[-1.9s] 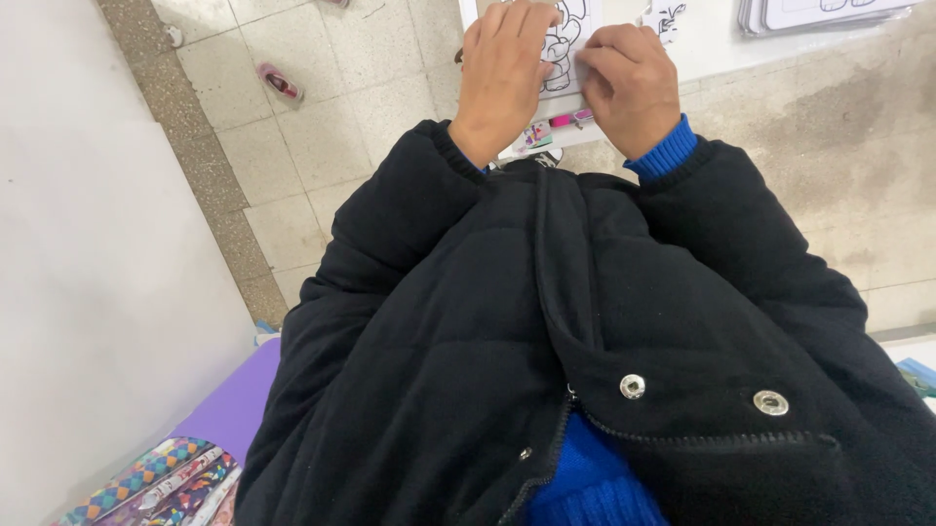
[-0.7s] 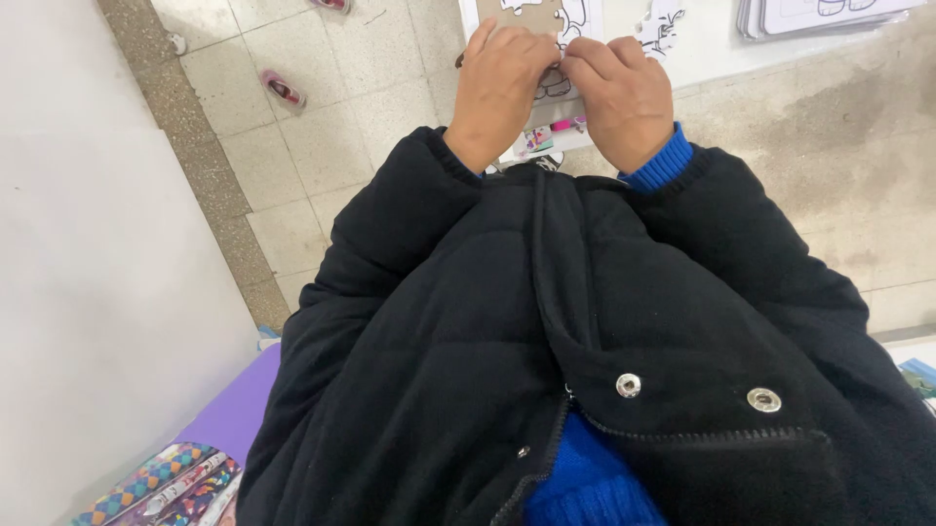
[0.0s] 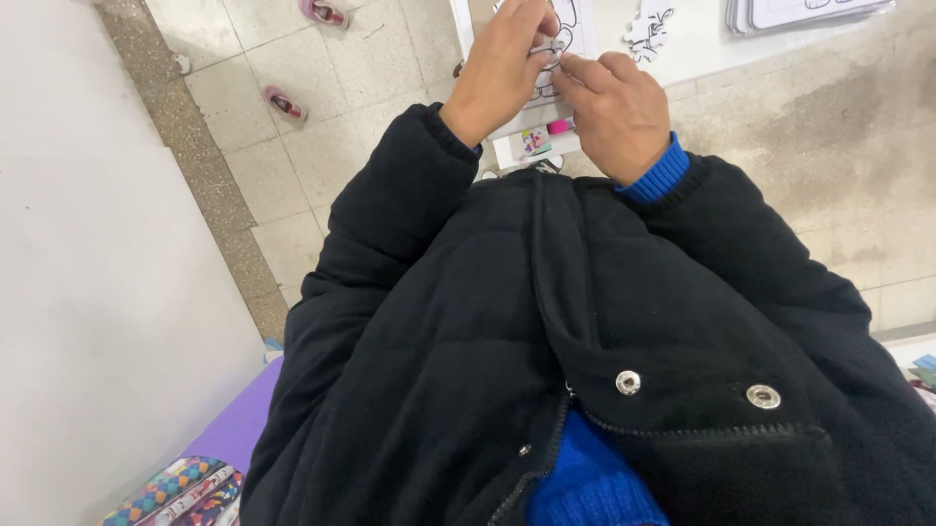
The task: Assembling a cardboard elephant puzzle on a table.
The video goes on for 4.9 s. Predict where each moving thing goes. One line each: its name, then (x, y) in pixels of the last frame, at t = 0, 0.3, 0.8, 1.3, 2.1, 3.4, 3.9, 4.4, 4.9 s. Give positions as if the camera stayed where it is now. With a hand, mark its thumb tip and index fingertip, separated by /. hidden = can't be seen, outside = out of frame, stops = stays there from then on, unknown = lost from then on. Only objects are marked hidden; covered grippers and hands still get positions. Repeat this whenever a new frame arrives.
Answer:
white puzzle piece with dense black markings: (553, 51) (615, 45) outside outside outside stops
left hand: (546, 56)/(546, 30) (553, 71)/(552, 55) (538, 92)/(548, 67) (536, 119)/(542, 83) (536, 120)/(546, 80) stops
right hand: (582, 103)/(558, 75) (573, 100)/(577, 56) (667, 9)/(662, 16) (651, 29)/outside (639, 17)/(665, 7) outside (631, 47)/(652, 3) (621, 53)/(645, 40) (632, 52)/(653, 7)

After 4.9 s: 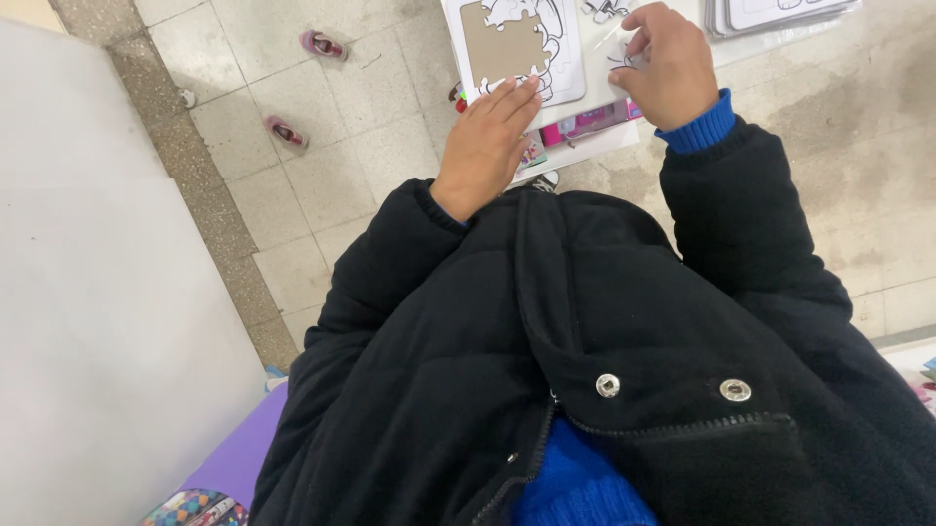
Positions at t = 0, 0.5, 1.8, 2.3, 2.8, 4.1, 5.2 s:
white puzzle piece with dense black markings: (603, 7) (603, 7) (516, 67) (514, 69) (517, 64) (522, 53) outside
white puzzle piece with branching black lines: (622, 57) (645, 64) stops
right hand: (617, 73)/(634, 32) (630, 75)/(658, 26) (519, 44)/(498, 23) (508, 43)/(484, 30) (521, 56)/(502, 32) (532, 70)/(510, 22) (594, 18)/outside

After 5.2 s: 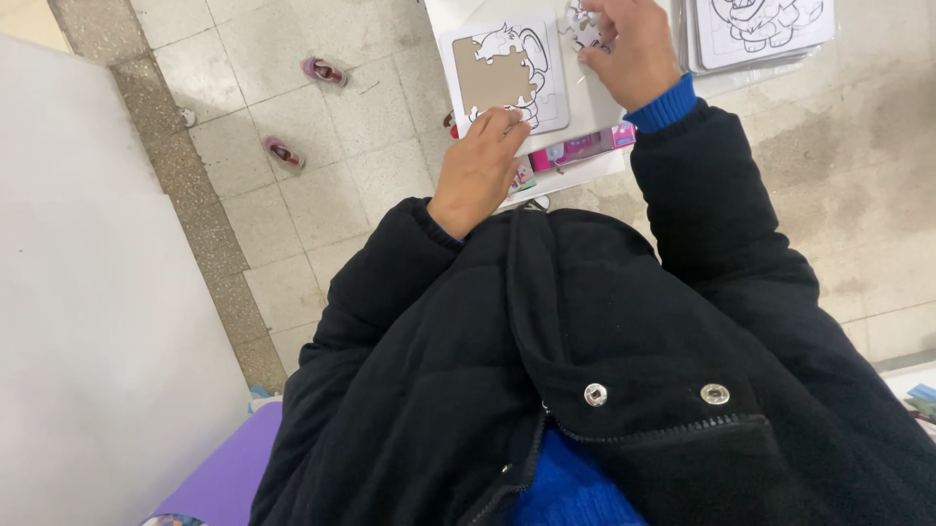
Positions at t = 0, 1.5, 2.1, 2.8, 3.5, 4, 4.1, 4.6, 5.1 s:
white puzzle piece with dense black markings: (582, 26) (604, 68) stops
mostly blank white puzzle piece: hidden hidden hidden hidden (595, 12) (512, 79) (506, 80) (518, 91) (515, 89)
right hand: (583, 49)/(590, 10) (657, 34)/(657, 31) (599, 18)/(610, 6) (579, 30)/(593, 16) (582, 23)/(582, 14) (516, 76)/(507, 57) (514, 79)/(509, 65) (508, 76)/(504, 70) (515, 87)/(502, 72)

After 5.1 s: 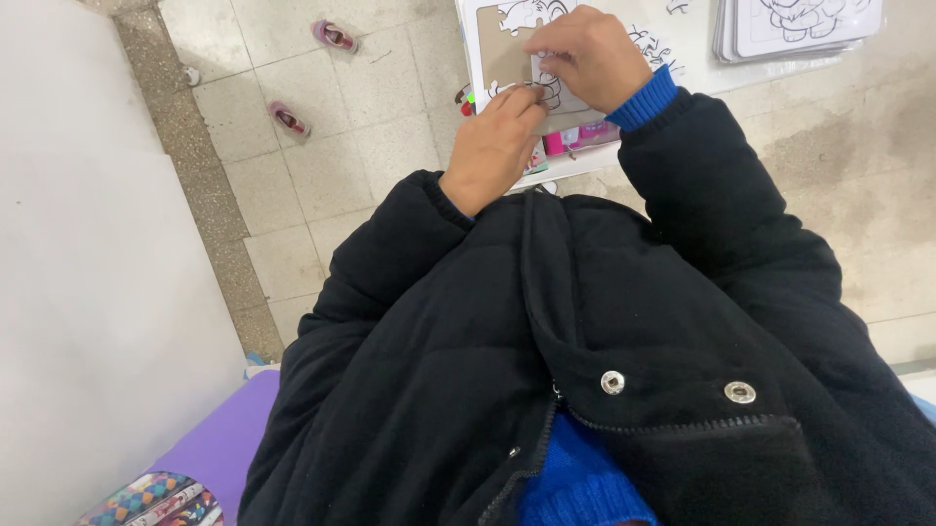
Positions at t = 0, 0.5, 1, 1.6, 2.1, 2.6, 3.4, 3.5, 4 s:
white puzzle piece with branching black lines: (661, 58) (661, 58) (661, 58) (661, 58) (661, 58) (661, 58) (661, 58) (661, 58) (643, 53)
mostly blank white puzzle piece: (541, 66) (546, 61) (609, 50) hidden hidden hidden hidden hidden hidden
right hand: (542, 63)/(530, 46) (550, 75)/(534, 28) (618, 41)/(610, 12) (635, 57)/(652, 12) (637, 48)/(649, 14) (637, 51)/(639, 40) (667, 45)/(674, 20) (671, 42)/(676, 20) (632, 62)/(651, 18)

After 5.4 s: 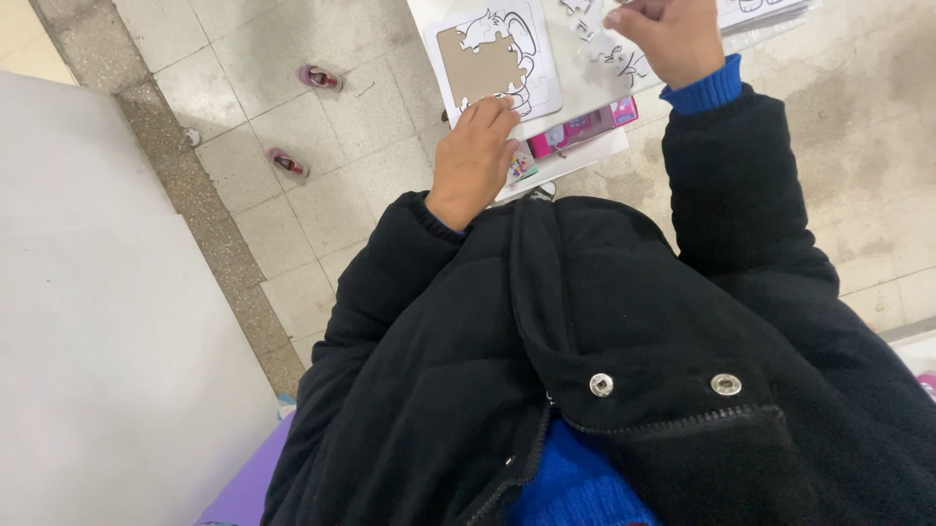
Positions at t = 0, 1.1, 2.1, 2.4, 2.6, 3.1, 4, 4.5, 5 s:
white puzzle piece with branching black lines: (630, 67) (630, 67) (630, 67) (630, 67) (630, 67) (630, 67) (625, 64) (623, 62) (605, 76)
mostly blank white puzzle piece: (611, 20) (506, 76) hidden hidden hidden hidden (547, 64) (612, 31) (612, 31)
left hand: (515, 145)/(517, 119) (500, 130)/(494, 110) (431, 36)/(427, 38) (435, 31)/(429, 36) (441, 31)/(430, 39) (432, 25)/(425, 33) (513, 86)/(514, 73) (527, 124)/(529, 107) (524, 128)/(527, 111)
right hand: (615, 24)/(617, 20) (505, 63)/(492, 54) (496, 82)/(474, 51) (494, 85)/(474, 54) (494, 84)/(474, 53) (488, 96)/(473, 52) (561, 63)/(555, 34) (626, 81)/(642, 44) (604, 84)/(615, 40)

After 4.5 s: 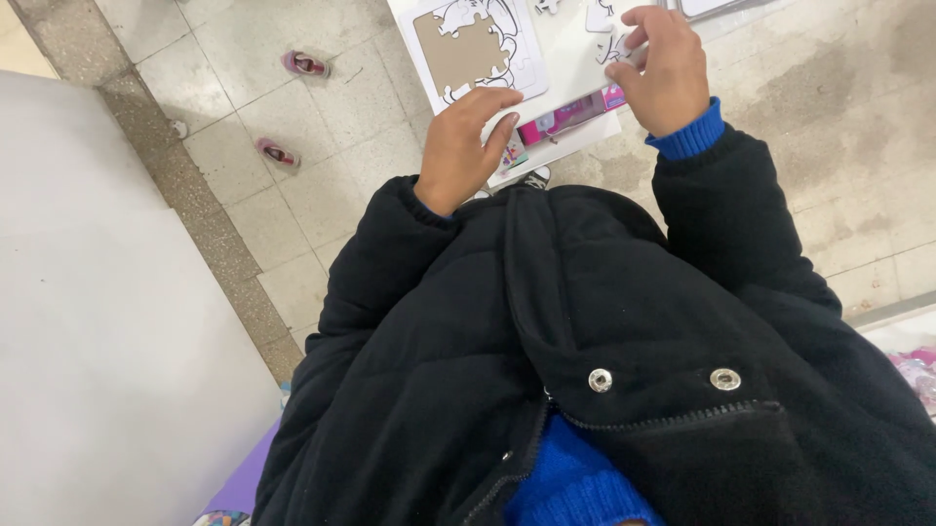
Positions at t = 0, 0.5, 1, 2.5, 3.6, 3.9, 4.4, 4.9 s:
white puzzle piece with branching black lines: (611, 50) (593, 64) (563, 72) (541, 40) (438, 21) (433, 23) (441, 36) (494, 59)
left hand: (514, 117)/(516, 100) (511, 121)/(514, 104) (510, 115)/(515, 84) (495, 99)/(498, 75) (425, 6)/outside (431, 13)/outside (431, 38)/(424, 24) (490, 69)/(488, 53)
right hand: (615, 69)/(630, 30) (592, 73)/(602, 28) (580, 61)/(575, 49) (555, 29)/outside (489, 74)/(471, 26) (482, 74)/(466, 26) (519, 35)/outside (508, 65)/(493, 40)

